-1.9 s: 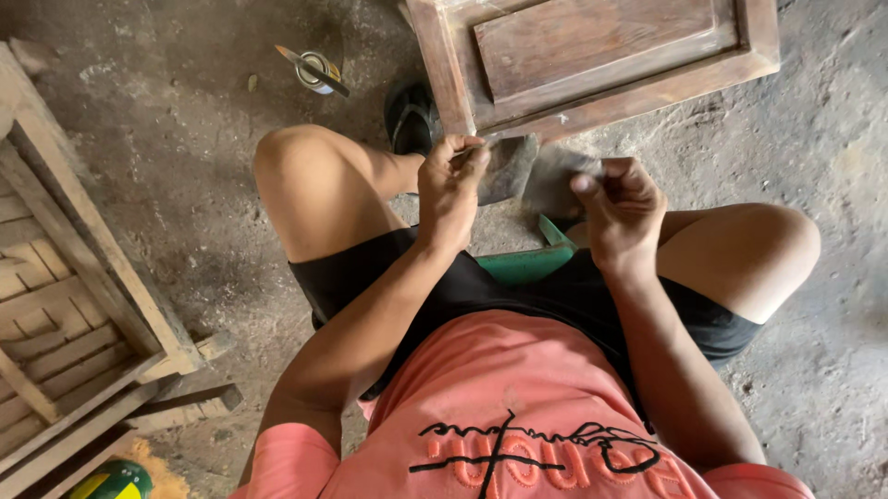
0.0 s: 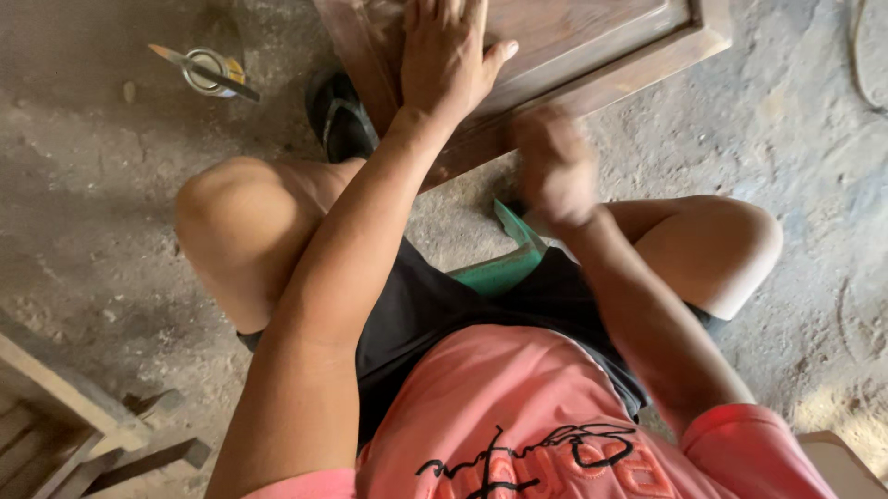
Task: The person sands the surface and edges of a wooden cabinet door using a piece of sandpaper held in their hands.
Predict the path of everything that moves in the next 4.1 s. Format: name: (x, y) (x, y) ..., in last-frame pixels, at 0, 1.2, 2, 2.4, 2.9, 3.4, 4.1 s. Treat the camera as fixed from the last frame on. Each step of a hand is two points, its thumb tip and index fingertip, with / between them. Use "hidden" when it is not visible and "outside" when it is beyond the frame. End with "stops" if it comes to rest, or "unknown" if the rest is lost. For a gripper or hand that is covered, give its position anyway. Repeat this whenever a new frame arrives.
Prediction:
wooden cabinet door: (527, 42) (525, 29) (512, 36) (507, 27) (520, 12) outside outside
gray piece of sandpaper: hidden hidden outside outside (651, 49) (634, 109) (687, 197)
left hand: (519, 44)/outside (540, 74)/outside (544, 86)/outside (551, 87)/outside (557, 69)/outside (625, 133)/(618, 58) (670, 233)/(684, 213)
right hand: (529, 141)/(518, 129) (668, 54)/(648, 72) outside outside outside (654, 121)/(657, 107) (701, 174)/(697, 168)

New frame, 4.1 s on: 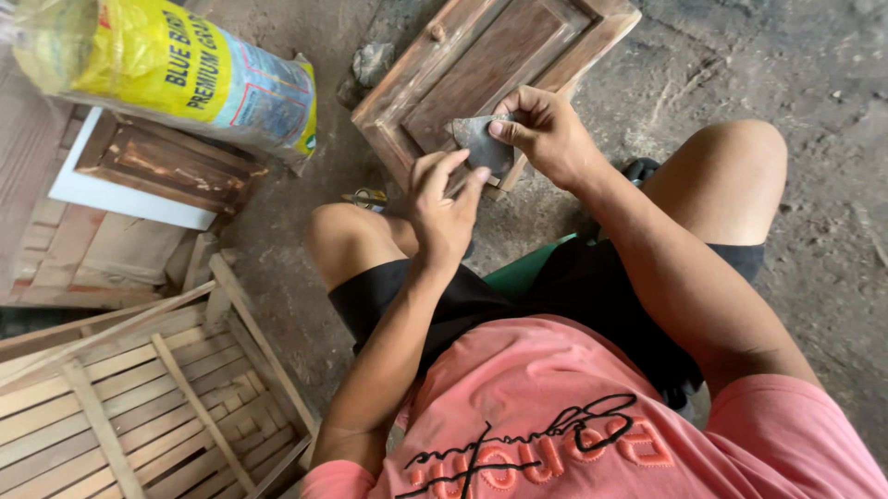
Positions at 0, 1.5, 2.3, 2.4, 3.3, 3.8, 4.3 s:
wooden cabinet door: (493, 76) (493, 76) (523, 110) (524, 116) (531, 119) (543, 112) (549, 114)
gray piece of sandpaper: (481, 144) (458, 129) hidden hidden hidden hidden hidden
left hand: (481, 170)/(462, 153) (458, 129)/(461, 101) (525, 95)/(489, 42) (525, 89)/(490, 42) (529, 93)/(495, 48) (534, 93)/(501, 50) (536, 100)/(501, 53)
right hand: (489, 128)/(493, 125) (476, 161)/(459, 133) (586, 8)/outside (585, 4)/outside (587, 33)/(567, 9) (573, 23)/(543, 3) (531, 29)/(508, 37)

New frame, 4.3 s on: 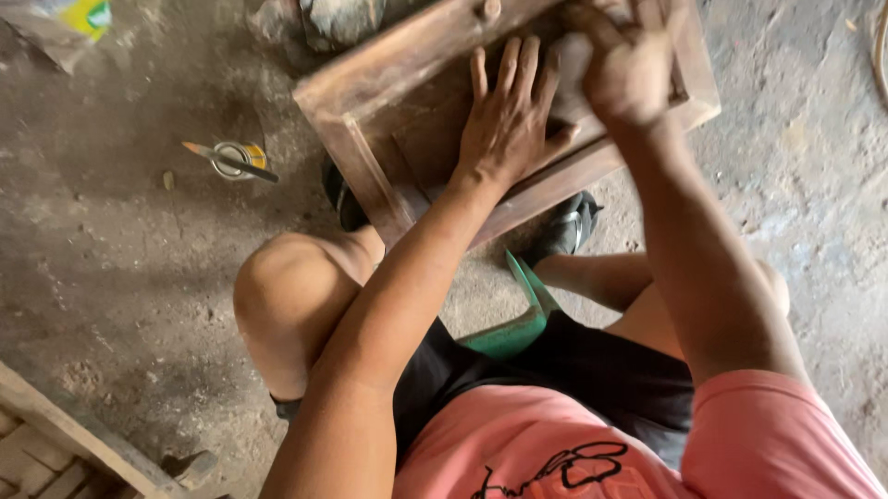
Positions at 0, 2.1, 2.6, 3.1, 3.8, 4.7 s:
left hand: (574, 134)/(552, 51) (572, 127)/(538, 57) (567, 129)/(535, 67) (554, 88)/(521, 46) (554, 97)/(516, 50) (547, 100)/(514, 52)
right hand: (596, 36)/(560, 27) (663, 39)/outside unknown

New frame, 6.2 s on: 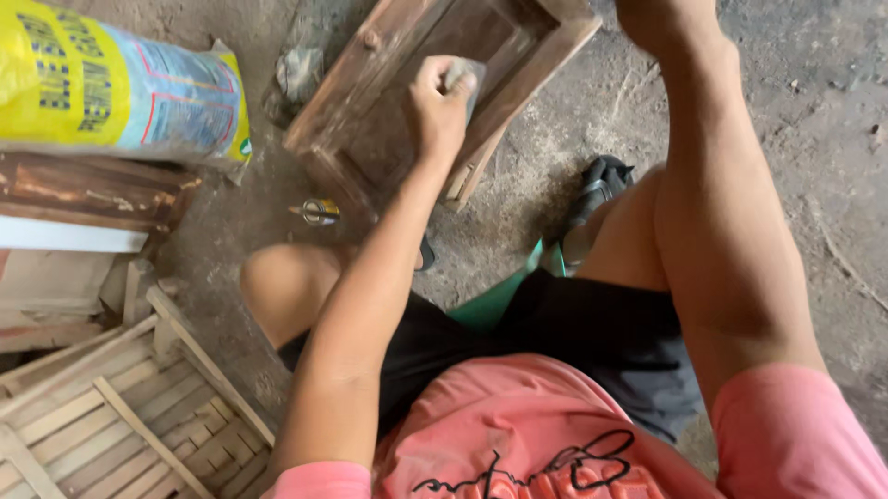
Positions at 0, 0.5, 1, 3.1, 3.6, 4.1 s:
wooden cabinet door: hidden (432, 84) (425, 73) hidden (423, 118) (399, 145)
gray piece of sandpaper: (465, 78) (498, 67) (540, 10) hidden (387, 228) (424, 250)
left hand: (471, 73)/(464, 74) (526, 45)/(507, 50) (548, 14)/(535, 16) (530, 91)/(518, 97) (390, 223)/(381, 220) (439, 250)/(431, 231)

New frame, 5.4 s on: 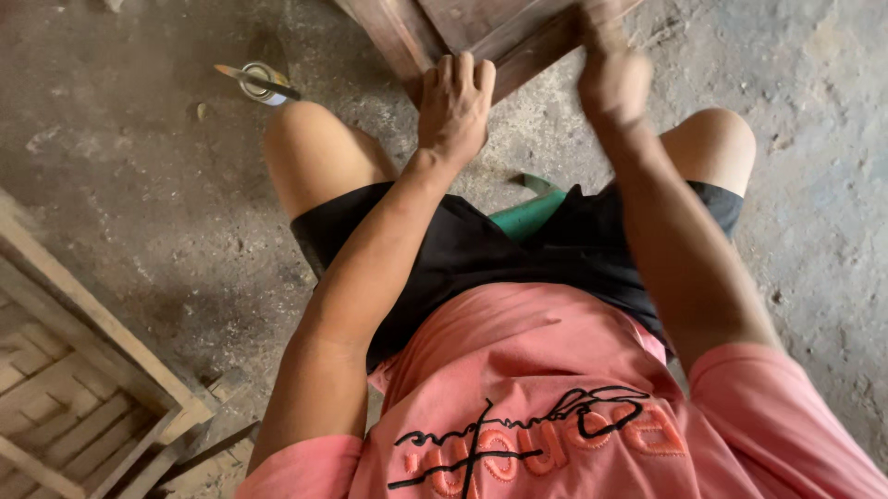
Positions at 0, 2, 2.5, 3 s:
wooden cabinet door: (479, 21) outside outside outside
left hand: (462, 95)/(479, 74) outside outside outside
right hand: (586, 47)/(577, 15) outside unknown

